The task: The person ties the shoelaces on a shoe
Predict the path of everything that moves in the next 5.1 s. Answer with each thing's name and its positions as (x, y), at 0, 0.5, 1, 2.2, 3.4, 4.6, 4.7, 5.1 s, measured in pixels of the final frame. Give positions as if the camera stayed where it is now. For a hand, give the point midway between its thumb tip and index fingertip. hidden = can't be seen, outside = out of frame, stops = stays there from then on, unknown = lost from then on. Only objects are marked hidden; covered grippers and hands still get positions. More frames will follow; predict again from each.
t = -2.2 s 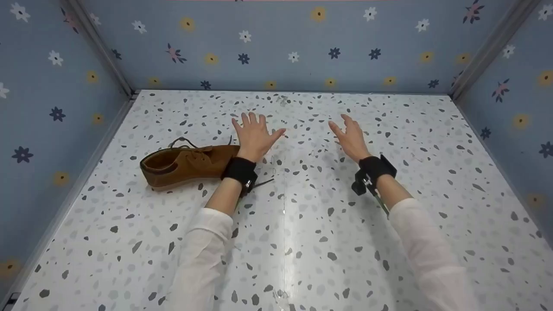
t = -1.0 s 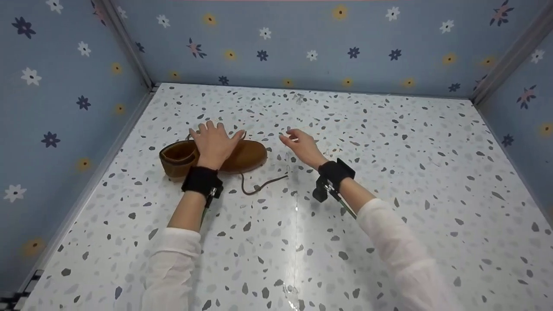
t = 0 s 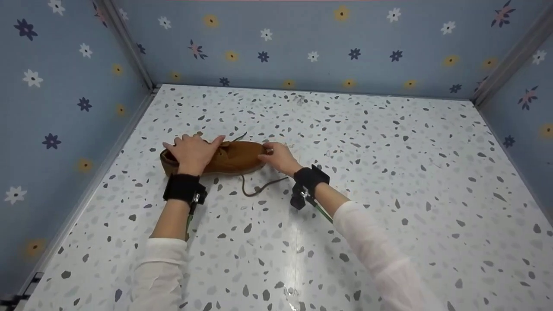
brown suede shoe: (216, 159) (216, 159) (220, 158) (252, 155) (264, 160) (272, 163) (273, 164) (276, 166)
brown shoelace: (223, 152) (219, 151) (225, 151) (257, 151) (266, 151) (275, 154) stops
left hand: (203, 137) (194, 138) (202, 139) (235, 137) (239, 137) (247, 142) (249, 143) (252, 146)
right hand: (255, 146) (254, 146) (259, 146) (289, 143) (298, 141) stops

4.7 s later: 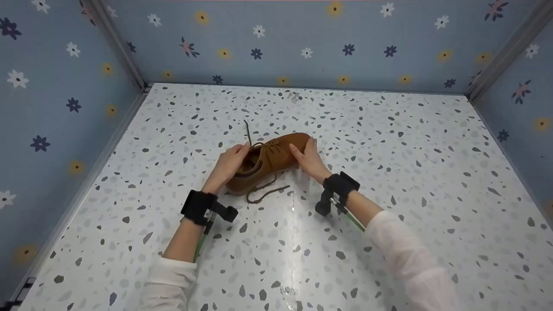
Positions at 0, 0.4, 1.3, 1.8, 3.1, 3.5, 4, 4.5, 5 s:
brown suede shoe: (267, 162) (270, 165) (274, 166) (278, 166) (296, 166) (302, 165) (309, 164) (313, 164) (319, 163)
brown shoelace: (270, 153) (273, 153) (276, 152) (280, 152) (299, 151) (303, 150) (311, 149) (314, 147) (320, 147)
left hand: (243, 142) (246, 145) (251, 147) (258, 150) (281, 152) (286, 152) (293, 153) (296, 153) (302, 152)
right hand: (297, 138) (295, 137) (279, 150) unknown

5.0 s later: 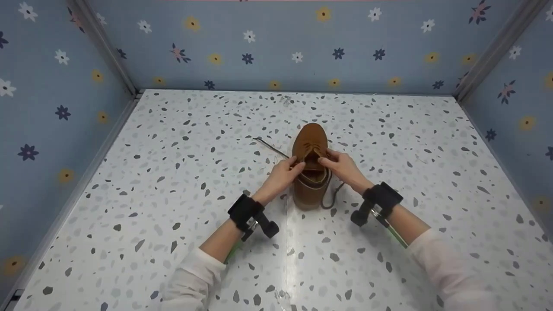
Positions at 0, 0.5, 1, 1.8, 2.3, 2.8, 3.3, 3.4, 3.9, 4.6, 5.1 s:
left hand: (294, 156) (297, 156) (299, 155) (300, 155) (295, 156) (301, 164) (301, 155) (302, 153) (305, 143) stops
right hand: (316, 149) (321, 149) (322, 148) (323, 149) (335, 145) (340, 153) (335, 161) (335, 161) (334, 165) (335, 160) (336, 149)

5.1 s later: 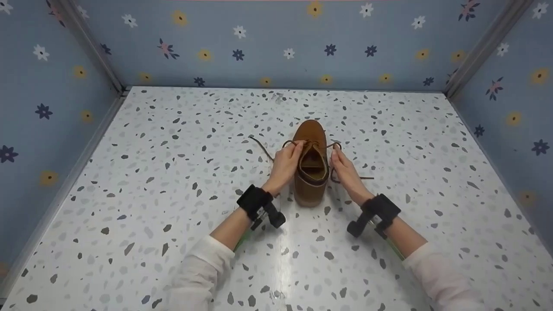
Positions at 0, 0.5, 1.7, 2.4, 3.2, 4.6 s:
brown shoelace: (311, 144) (311, 143) (311, 143) (313, 142) (315, 138) (319, 127)
left hand: (297, 139) (296, 137) (296, 134) (295, 134) (301, 129) (312, 132)
right hand: (329, 146) (325, 137) (324, 135) (328, 128) (325, 121) (311, 109)

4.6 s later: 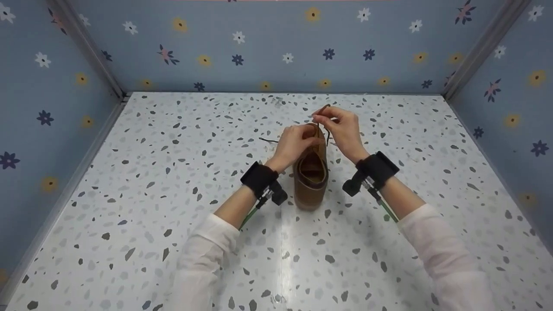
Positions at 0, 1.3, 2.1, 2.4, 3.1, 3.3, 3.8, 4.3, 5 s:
right hand: (310, 112) (294, 99) (286, 108) (293, 104) (310, 115) (311, 121) (312, 127) (313, 124) (315, 113)

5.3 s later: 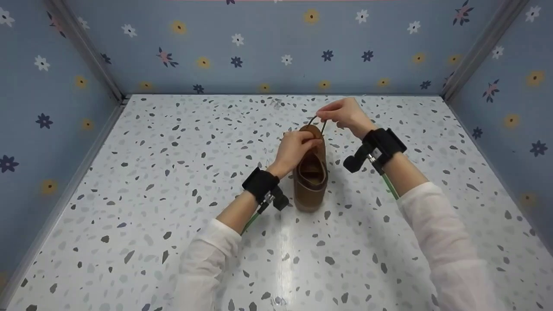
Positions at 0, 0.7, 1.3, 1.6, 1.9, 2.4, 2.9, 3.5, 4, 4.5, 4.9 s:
brown shoelace: (322, 128) (326, 124) (330, 122) (331, 121) (331, 122) (330, 124) (327, 130) (325, 136) (323, 136) (320, 143) (317, 146)
right hand: (315, 111) (326, 93) (332, 93) (332, 90) (334, 96) (340, 103) (341, 113) (335, 123) (329, 127) (324, 148) (320, 153)

